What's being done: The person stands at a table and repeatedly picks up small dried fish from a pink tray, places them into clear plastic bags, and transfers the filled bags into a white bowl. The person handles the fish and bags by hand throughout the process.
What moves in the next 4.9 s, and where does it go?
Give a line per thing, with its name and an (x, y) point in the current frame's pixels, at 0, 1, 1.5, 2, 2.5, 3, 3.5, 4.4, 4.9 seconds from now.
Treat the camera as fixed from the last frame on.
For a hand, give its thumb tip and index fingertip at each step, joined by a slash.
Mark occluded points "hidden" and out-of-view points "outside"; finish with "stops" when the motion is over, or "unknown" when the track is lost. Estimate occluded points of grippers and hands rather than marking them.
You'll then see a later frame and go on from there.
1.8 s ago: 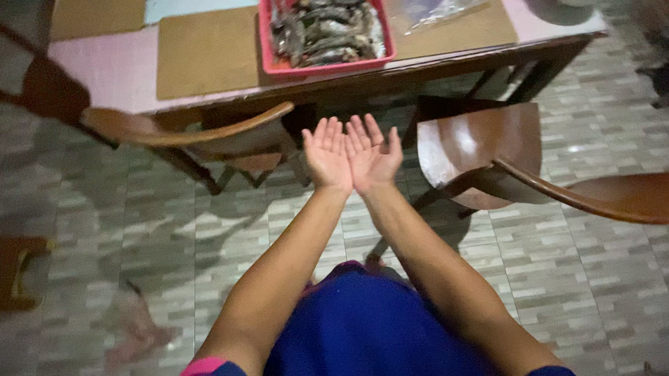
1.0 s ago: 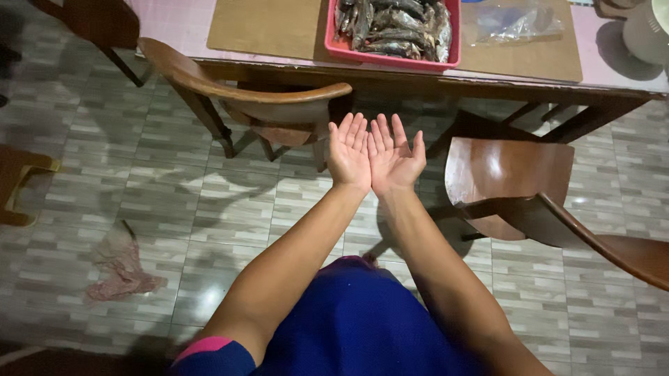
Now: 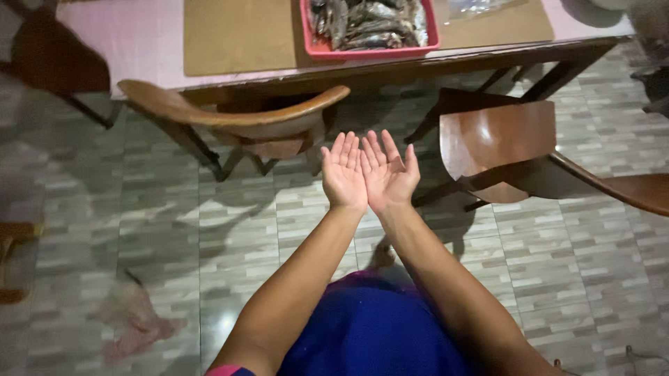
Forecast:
white plastic bowl: (606, 4) (606, 4) (606, 4) outside (557, 51) (564, 26) (545, 16) outside outside
clear plastic bag: (479, 8) (479, 8) (479, 8) (479, 8) (479, 8) outside outside outside outside
left hand: (322, 150)/(344, 133) (455, 104)/(443, 73) (548, 22)/outside (535, 13)/outside (515, 19)/outside (488, 12)/(492, 9) (467, 21)/outside outside outside
right hand: (413, 145)/(384, 131) (574, 126)/(578, 110) (580, 94)/(587, 89) (569, 27)/(573, 38) (561, 80)/(557, 76) (568, 58)/(565, 51) (550, 53)/(545, 47) (521, 35)/(514, 33) (515, 13)/(528, 5)

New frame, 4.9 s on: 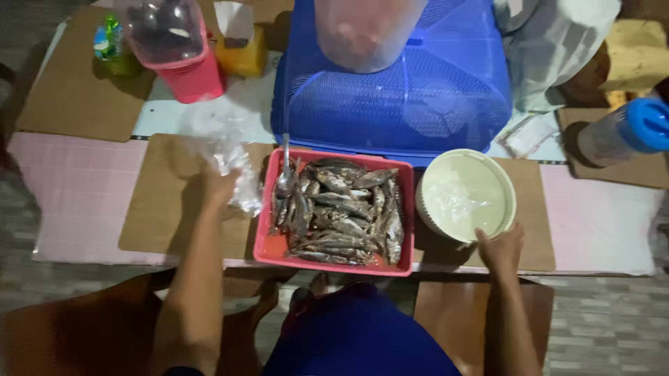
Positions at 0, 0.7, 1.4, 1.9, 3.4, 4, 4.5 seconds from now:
white plastic bowl: (467, 195) (454, 187) stops
clear plastic bag: (225, 159) (225, 180) (225, 180) hidden hidden hidden hidden
clear plastic bag: hidden (432, 192) (384, 162) (213, 161) (211, 182) stops
clear plastic bag: hidden hidden (429, 192) (405, 169) (339, 243) (327, 285) (334, 246)
left hand: (240, 170)/(222, 166) (337, 184)/(332, 161) (357, 158)/(361, 157) (217, 183)/(191, 181) (317, 235)/(321, 239) (333, 277)/(337, 245) (307, 227)/(311, 227)
right hand: (478, 229)/(497, 218) (446, 194)/(452, 199) (424, 217)/(433, 185) (418, 183)/(418, 184) (357, 224)/(354, 215) (338, 256)/(335, 255) (374, 232)/(368, 239)

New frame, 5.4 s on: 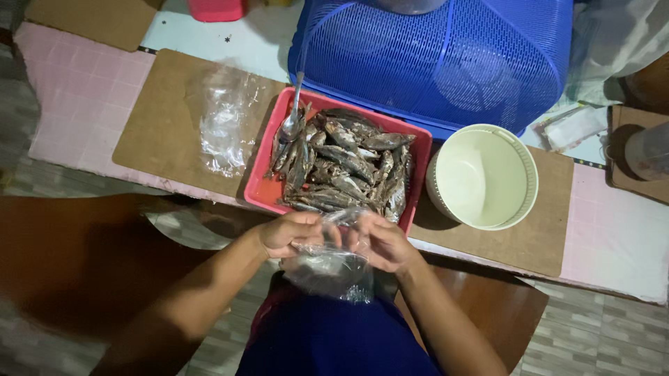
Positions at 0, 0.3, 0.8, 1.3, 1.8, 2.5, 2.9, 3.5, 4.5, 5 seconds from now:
clear plastic bag: (331, 258) (341, 230) (329, 180) (305, 170) (306, 174) (305, 174) (305, 173) (363, 150) (359, 156) (374, 152)
small dried fish: hidden hidden hidden hidden (381, 167) (372, 158) (375, 167) (385, 218) (396, 158) hidden
left hand: (322, 228)/(333, 239) (332, 234)/(315, 238) (300, 183)/(307, 167) (287, 179)/(283, 155) (289, 179)/(288, 157) (286, 179)/(286, 159) (287, 179)/(289, 158) (330, 159)/(348, 127) (359, 152)/(382, 118) (349, 142)/(365, 111)
right hand: (370, 225)/(366, 236) (357, 249)/(357, 240) (380, 163)/(374, 146) (380, 152)/(376, 143) (384, 192)/(383, 174) (374, 168)/(386, 150) (375, 174)/(381, 159) (371, 196)/(387, 142) (400, 146)/(378, 148) (410, 136)/(406, 138)

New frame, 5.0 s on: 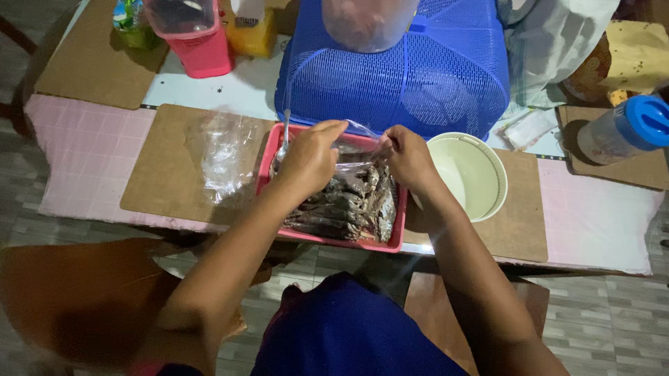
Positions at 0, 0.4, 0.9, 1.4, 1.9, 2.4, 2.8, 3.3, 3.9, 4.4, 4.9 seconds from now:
clear plastic bag: (355, 157) (343, 149) (274, 167) (277, 173) (308, 171) (345, 177) (336, 179) (320, 163) (308, 164) (278, 160) (296, 165)
small dried fish: hidden hidden hidden hidden (396, 134) (401, 151) (349, 174) hidden hidden hidden hidden
left hand: (331, 149)/(343, 121) (312, 154)/(325, 142) (254, 160)/(254, 127) (257, 174)/(254, 141) (289, 172)/(290, 141) (333, 171)/(338, 133) (331, 164)/(336, 129) (293, 147)/(303, 119) (271, 168)/(284, 145) (253, 152)/(253, 112) (271, 156)/(275, 115)
right hand: (385, 140)/(382, 143) (375, 114)/(373, 127) (337, 186)/(340, 174) (341, 180)/(344, 176) (394, 147)/(387, 143) (389, 163)/(387, 151) (358, 177)/(353, 156) (349, 147)/(344, 130) (332, 140)/(328, 122) (315, 193)/(315, 157) (284, 207)/(298, 167)

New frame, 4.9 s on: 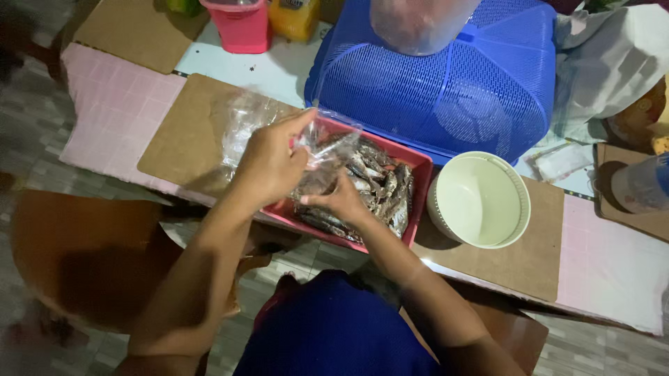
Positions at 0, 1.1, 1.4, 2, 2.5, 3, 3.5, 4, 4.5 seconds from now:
clear plastic bag: (323, 159) (312, 179) (313, 181) (315, 182) (312, 194) (317, 177) (307, 181) (314, 184) (312, 187)
small dried fish: hidden hidden hidden hidden hidden hidden hidden (354, 154) (373, 144)
left hand: (302, 148)/(312, 105) (293, 170)/(308, 138) (296, 169)/(308, 134) (284, 184)/(297, 157) (288, 190)/(304, 157) (284, 169)/(302, 136) (281, 178)/(288, 158) (284, 179)/(295, 151) (284, 184)/(294, 156)
right hand: (303, 199)/(322, 160) (324, 202)/(349, 140) (341, 162)/(341, 151) (340, 178)/(341, 175) (359, 171)/(352, 157) (338, 176)/(358, 171) (349, 164)/(358, 159) (358, 157)/(361, 155) (397, 150)/(393, 139)

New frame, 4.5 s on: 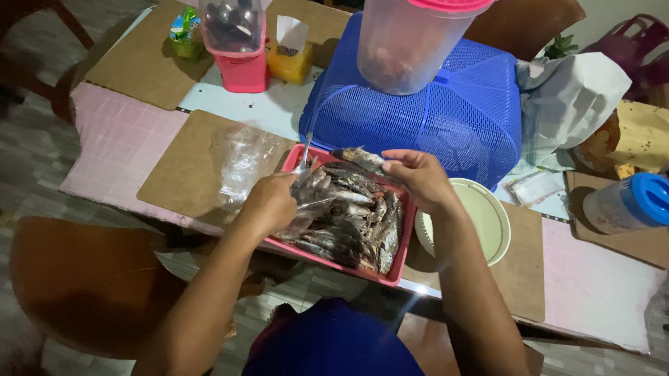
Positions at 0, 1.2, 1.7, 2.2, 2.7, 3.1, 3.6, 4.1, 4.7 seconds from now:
clear plastic bag: (310, 198) (305, 211) (299, 200) (301, 204) (298, 202) (306, 203) (319, 206) (318, 210) (323, 205)
small dried fish: hidden hidden hidden hidden hidden (371, 181) (343, 178) (337, 178) hidden
left hand: (285, 195)/(294, 171) (289, 188)/(305, 168) (276, 192)/(286, 185) (280, 191)/(291, 174) (278, 193)/(282, 191) (287, 195)/(296, 173) (301, 189)/(314, 170) (301, 193)/(320, 176) (309, 188)/(325, 168)
right hand: (387, 166)/(383, 157) (305, 200)/(302, 190) (377, 203)/(380, 197) (345, 226)/(354, 219) (355, 217)/(358, 208) (381, 192)/(388, 186) (350, 188)/(351, 186) (340, 186)/(338, 190) (328, 205)/(332, 188)

